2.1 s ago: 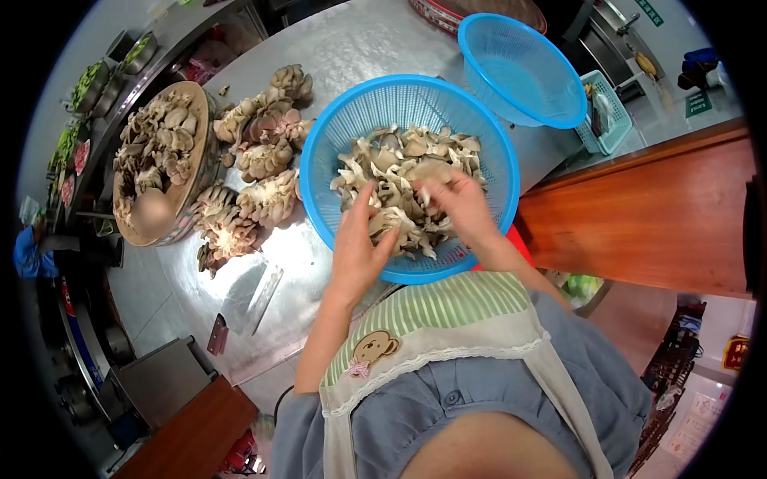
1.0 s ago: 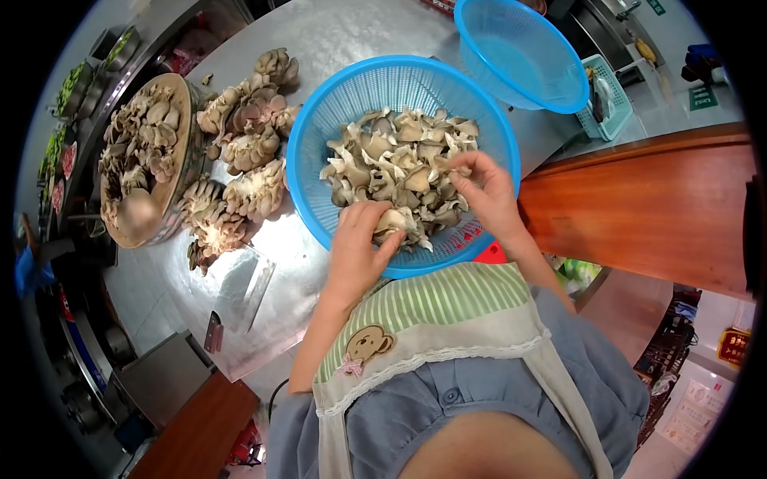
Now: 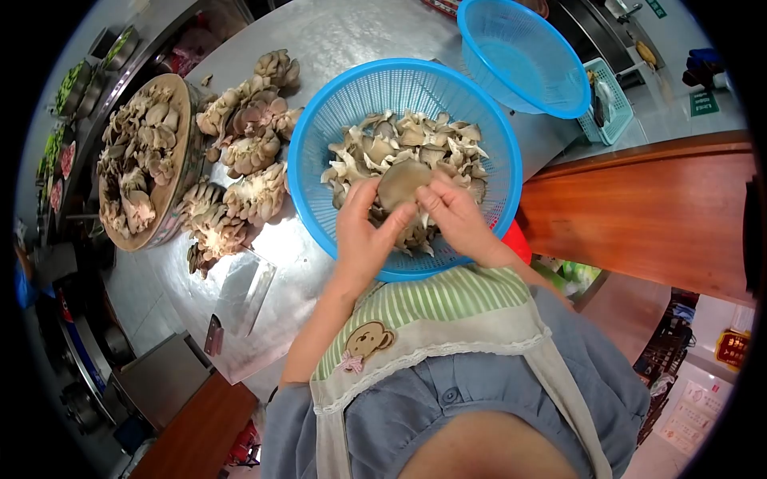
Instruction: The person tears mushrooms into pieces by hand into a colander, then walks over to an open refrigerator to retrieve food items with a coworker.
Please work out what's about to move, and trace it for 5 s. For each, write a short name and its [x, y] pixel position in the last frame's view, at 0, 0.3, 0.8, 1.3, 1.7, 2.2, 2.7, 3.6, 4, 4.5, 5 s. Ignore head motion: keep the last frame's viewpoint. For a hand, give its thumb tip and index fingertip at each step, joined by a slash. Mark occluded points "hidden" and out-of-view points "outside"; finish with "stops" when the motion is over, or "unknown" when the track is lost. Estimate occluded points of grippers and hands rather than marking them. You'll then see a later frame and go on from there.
grey oyster mushroom cluster: [411, 232] [411, 232] [411, 232] [399, 227] [394, 217] [393, 224] [397, 221] [370, 217] [364, 233] [367, 252] [381, 256]
left hand: [410, 207]/[386, 176] [408, 205]/[403, 192] [349, 189]/[321, 151] [376, 217]/[347, 178] [368, 206]/[357, 173] [377, 209]/[356, 189] [363, 209]/[350, 189] [393, 211]/[376, 177] [375, 223]/[360, 194] [382, 225]/[360, 199] [377, 220]/[364, 194]
right hand: [418, 193]/[416, 195] [414, 197]/[409, 185] [473, 148]/[486, 126] [421, 232]/[405, 209] [409, 246]/[405, 202] [405, 232]/[408, 200] [435, 189]/[429, 186] [411, 209]/[405, 188] [426, 181]/[422, 186] [412, 217]/[405, 205] [412, 235]/[402, 186]

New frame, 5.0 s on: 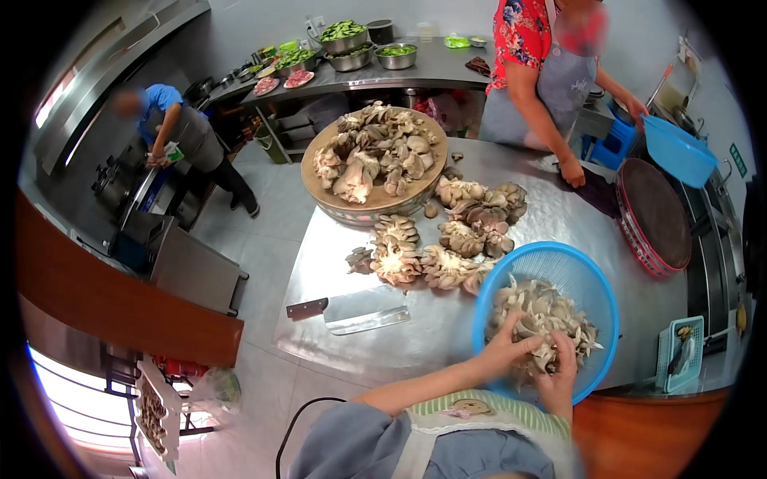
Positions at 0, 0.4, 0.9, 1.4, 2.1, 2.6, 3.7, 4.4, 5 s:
left hand: [539, 339]/[533, 322] [530, 363]/[538, 336] [526, 341]/[529, 329] [533, 372]/[548, 351] [537, 341]/[538, 328] [530, 331]/[531, 331] [535, 353]/[537, 335] [537, 358]/[540, 345] [534, 361]/[544, 343]
right hand: [534, 364]/[555, 332] [543, 364]/[551, 340] [588, 341]/[578, 339] [548, 357]/[555, 345] [547, 361]/[554, 342] [556, 355]/[556, 340] [558, 344]/[555, 344] [549, 359]/[553, 349] [579, 343]/[568, 342]

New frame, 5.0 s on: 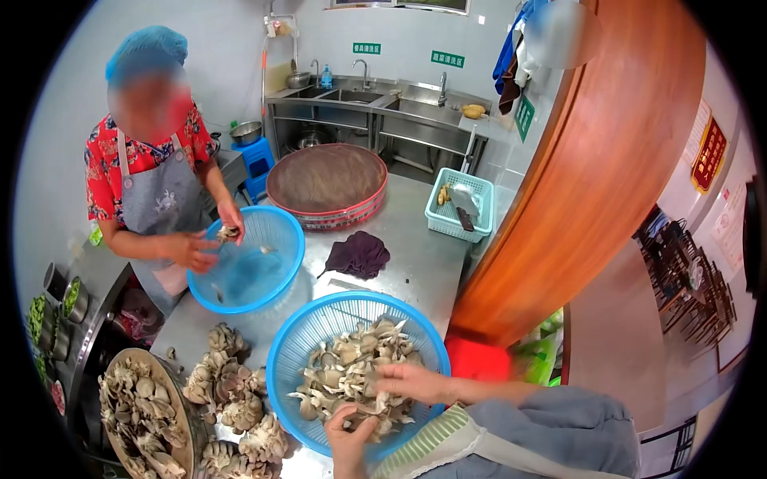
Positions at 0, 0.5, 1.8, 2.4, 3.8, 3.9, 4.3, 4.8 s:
grey oyster mushroom cluster: [366, 416] [353, 404] [346, 405] [353, 406] [365, 423] [351, 431] [355, 407] [351, 401]
left hand: [377, 421]/[361, 409] [360, 408]/[344, 387] [329, 395]/[326, 383] [351, 408]/[336, 395] [360, 409]/[359, 404] [339, 409]/[338, 403] [337, 396]/[313, 379] [355, 409]/[330, 382]
right hand: [374, 383]/[369, 388] [367, 394]/[362, 379] [361, 400]/[345, 374] [358, 419]/[350, 378] [368, 383]/[364, 377] [377, 364]/[371, 358] [361, 413]/[348, 390] [360, 391]/[356, 384]

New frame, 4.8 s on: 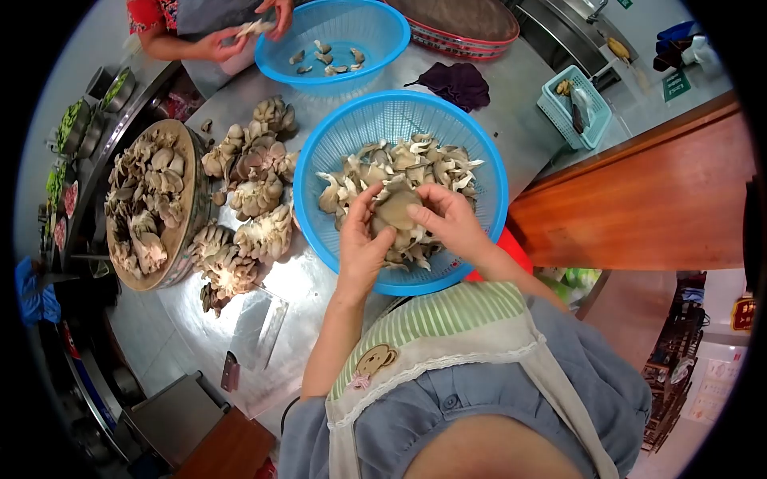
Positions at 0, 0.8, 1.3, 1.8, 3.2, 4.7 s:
grey oyster mushroom cluster: [393, 218] [393, 229] [371, 241] [387, 230] hidden hidden
left hand: [393, 230]/[380, 184] [404, 220]/[404, 205] [366, 217]/[372, 205] [371, 189]/[371, 172] [390, 237]/[387, 214] [211, 302]/[202, 293]
right hand: [410, 211]/[408, 201] [410, 209]/[403, 205] [451, 183]/[436, 181] [398, 236]/[394, 227] [405, 228]/[396, 192] [371, 304]/[356, 275]

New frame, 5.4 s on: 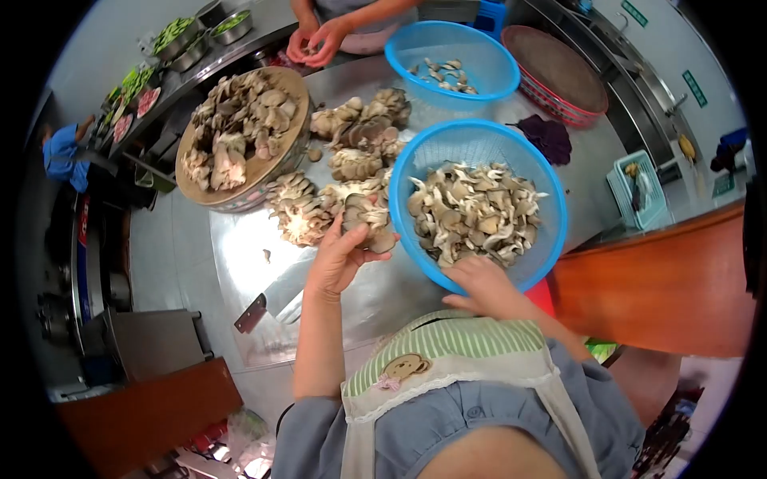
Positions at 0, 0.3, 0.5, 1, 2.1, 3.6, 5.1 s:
small oyster mushroom cluster: [367, 223] [479, 231] [491, 234] [474, 234] [489, 237] [490, 229] [508, 217]
left hand: [366, 224]/[371, 198] [466, 236]/[454, 201] [479, 241]/[468, 209] [464, 244]/[452, 213] [485, 240]/[480, 220] [485, 238]/[477, 209] [494, 220]/[486, 216]
right hand: [454, 298]/[446, 273] [474, 240]/[480, 223] [478, 235]/[482, 220] [462, 246]/[469, 223] [488, 220]/[487, 209] [487, 224]/[487, 212] [514, 210]/[501, 200]

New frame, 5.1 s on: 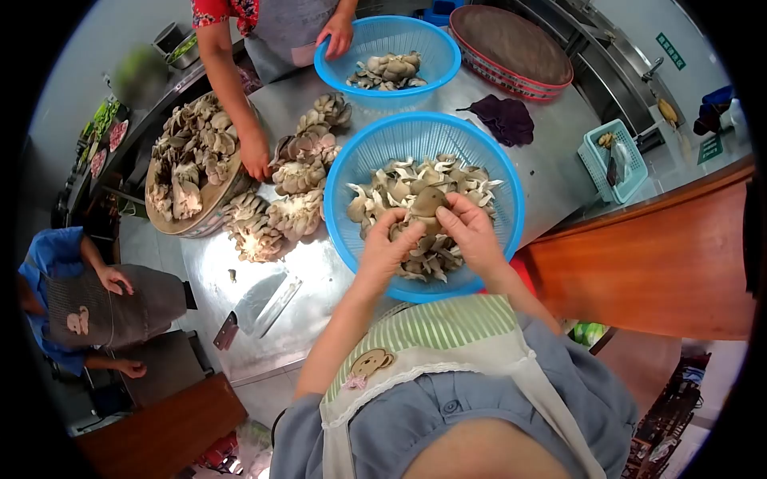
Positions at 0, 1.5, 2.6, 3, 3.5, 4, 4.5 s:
large oyster mushroom cluster: [258, 239] [258, 239] [258, 239] [256, 241] [263, 244] [258, 245] [259, 215]
left hand: [420, 223]/[416, 219] [412, 235]/[406, 201] [363, 222]/[358, 200] [253, 223]/[235, 212] [252, 244]/[233, 240] [253, 250]/[239, 245] [248, 233]/[244, 214]
right hand: [441, 210]/[429, 199] [416, 228]/[414, 222] [428, 224]/[423, 221] [411, 264]/[413, 260] [412, 260]/[413, 257] [412, 260]/[413, 256] [422, 233]/[410, 188]

